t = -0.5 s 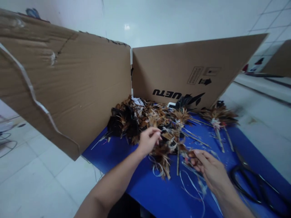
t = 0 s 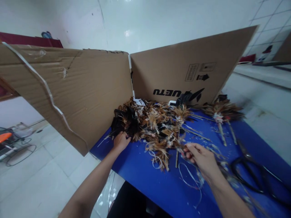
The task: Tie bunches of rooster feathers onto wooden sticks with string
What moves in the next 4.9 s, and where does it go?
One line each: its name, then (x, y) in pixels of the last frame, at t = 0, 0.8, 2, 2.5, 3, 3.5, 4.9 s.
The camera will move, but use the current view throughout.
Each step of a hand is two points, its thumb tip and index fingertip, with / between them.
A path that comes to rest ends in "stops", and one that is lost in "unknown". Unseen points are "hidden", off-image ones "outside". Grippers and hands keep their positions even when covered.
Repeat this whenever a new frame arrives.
bunch of black feathers: hidden hidden hidden (115, 130) (116, 122) (138, 130) (201, 146)
small brown feather with grey down: (184, 150) (186, 149) (175, 151) (176, 149) (177, 148) hidden hidden
long dark brown feather: (116, 134) (116, 137) (115, 136) hidden hidden hidden (105, 141)
left hand: (130, 138)/(127, 138) (111, 139)/(111, 142) (111, 141)/(110, 141) (107, 130)/(106, 130) (98, 115)/(100, 118) (130, 132)/(128, 126) (168, 145)/(166, 147)
right hand: (186, 144)/(186, 147) (186, 145)/(186, 148) (174, 151)/(172, 149) (177, 152)/(173, 149) (179, 150)/(175, 147) (187, 152)/(181, 147) (185, 147)/(188, 155)

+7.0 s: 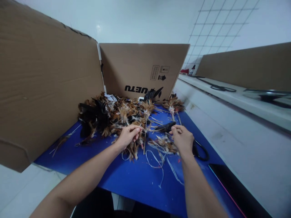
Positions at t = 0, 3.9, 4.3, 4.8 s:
bunch of black feathers: (166, 127) (173, 129) stops
bunch of brown feathers: hidden (134, 94) (150, 109) (153, 118)
left hand: (141, 129)/(143, 130) (134, 86)/(134, 89) (153, 98)/(152, 102) (159, 103)/(159, 105)

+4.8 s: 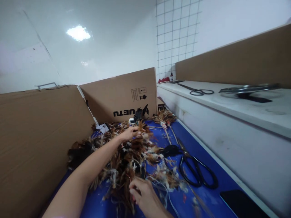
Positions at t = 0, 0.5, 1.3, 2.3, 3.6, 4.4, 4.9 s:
bunch of brown feathers: (145, 145) (148, 154) stops
large strung bundle of brown feathers: (121, 180) (121, 180) (121, 184) (99, 170) stops
small brown feather with grey down: hidden hidden hidden (133, 189) (147, 181) (152, 179) (149, 182)
left hand: (142, 134)/(145, 132) (139, 126)/(142, 130) (127, 178)/(133, 170) (98, 174)/(105, 166) (144, 196)/(143, 201) (146, 198)/(142, 200) (142, 192)/(139, 193)
right hand: (135, 191)/(130, 193) (135, 191)/(130, 193) (134, 193)/(130, 197) (132, 181)/(133, 181) (151, 180)/(147, 178) (156, 179)/(152, 176) (153, 183)/(150, 180)

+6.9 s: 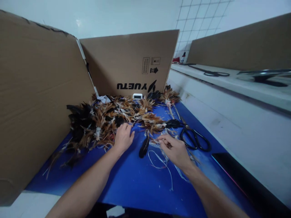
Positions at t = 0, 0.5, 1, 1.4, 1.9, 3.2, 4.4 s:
wooden stick with tied feathers: (138, 120) (137, 120) (140, 116) (144, 111) (146, 110) (134, 120) (134, 120)
small brown feather with grey down: (158, 141) (153, 147) (153, 151) (152, 152) hidden (158, 140) (146, 140)
left hand: (134, 132)/(133, 128) (129, 133)/(127, 133) (131, 131)/(130, 132) (134, 132)/(135, 136) (133, 132)/(135, 137) (140, 152)/(142, 151) (137, 145)/(138, 143)
right hand: (161, 141)/(158, 140) (154, 148)/(150, 148) (153, 150)/(149, 150) (153, 151)/(148, 153) (153, 154)/(148, 155) (160, 139)/(157, 139) (151, 137)/(150, 140)

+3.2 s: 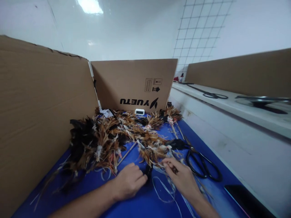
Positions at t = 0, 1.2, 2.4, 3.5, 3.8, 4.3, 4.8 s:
small brown feather with grey down: (164, 165) (151, 165) (147, 169) (146, 168) (144, 169) (146, 170) (145, 171)
left hand: (144, 180)/(146, 179) (141, 170)/(141, 167) (140, 171)/(142, 169) (139, 170)/(139, 168) (138, 170)/(138, 169) (140, 173)/(141, 172) (141, 176)/(141, 172)
right hand: (166, 164)/(162, 164) (155, 161)/(155, 165) (151, 167)/(147, 169) (149, 169)/(145, 169) (149, 169)/(144, 169) (149, 171)/(146, 169) (150, 170)/(146, 170)

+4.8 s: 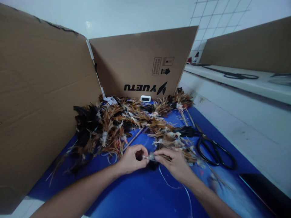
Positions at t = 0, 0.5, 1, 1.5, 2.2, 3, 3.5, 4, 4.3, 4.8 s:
small brown feather with grey down: (152, 157) (152, 158) (152, 158) (154, 156) (154, 154) (142, 134) (142, 136) (144, 140) stops
small brown feather with grey down: hidden hidden hidden hidden hidden hidden hidden (161, 142) (153, 154) (152, 155)
left hand: (148, 161)/(147, 158) (147, 163)/(146, 161) (147, 164)/(145, 162) (151, 168)/(149, 159) (149, 159)/(147, 155) (135, 140)/(134, 140) (134, 140)/(133, 139) (140, 146)/(142, 143) (146, 153)/(150, 149) (147, 156)/(149, 156)
right hand: (157, 156)/(153, 155) (156, 157)/(153, 157) (156, 157)/(153, 158) (158, 154)/(156, 153) (160, 152)/(157, 151) (160, 162)/(157, 159) (162, 150)/(158, 147) (167, 145)/(166, 147) (160, 154)/(157, 157) (158, 155)/(156, 160)

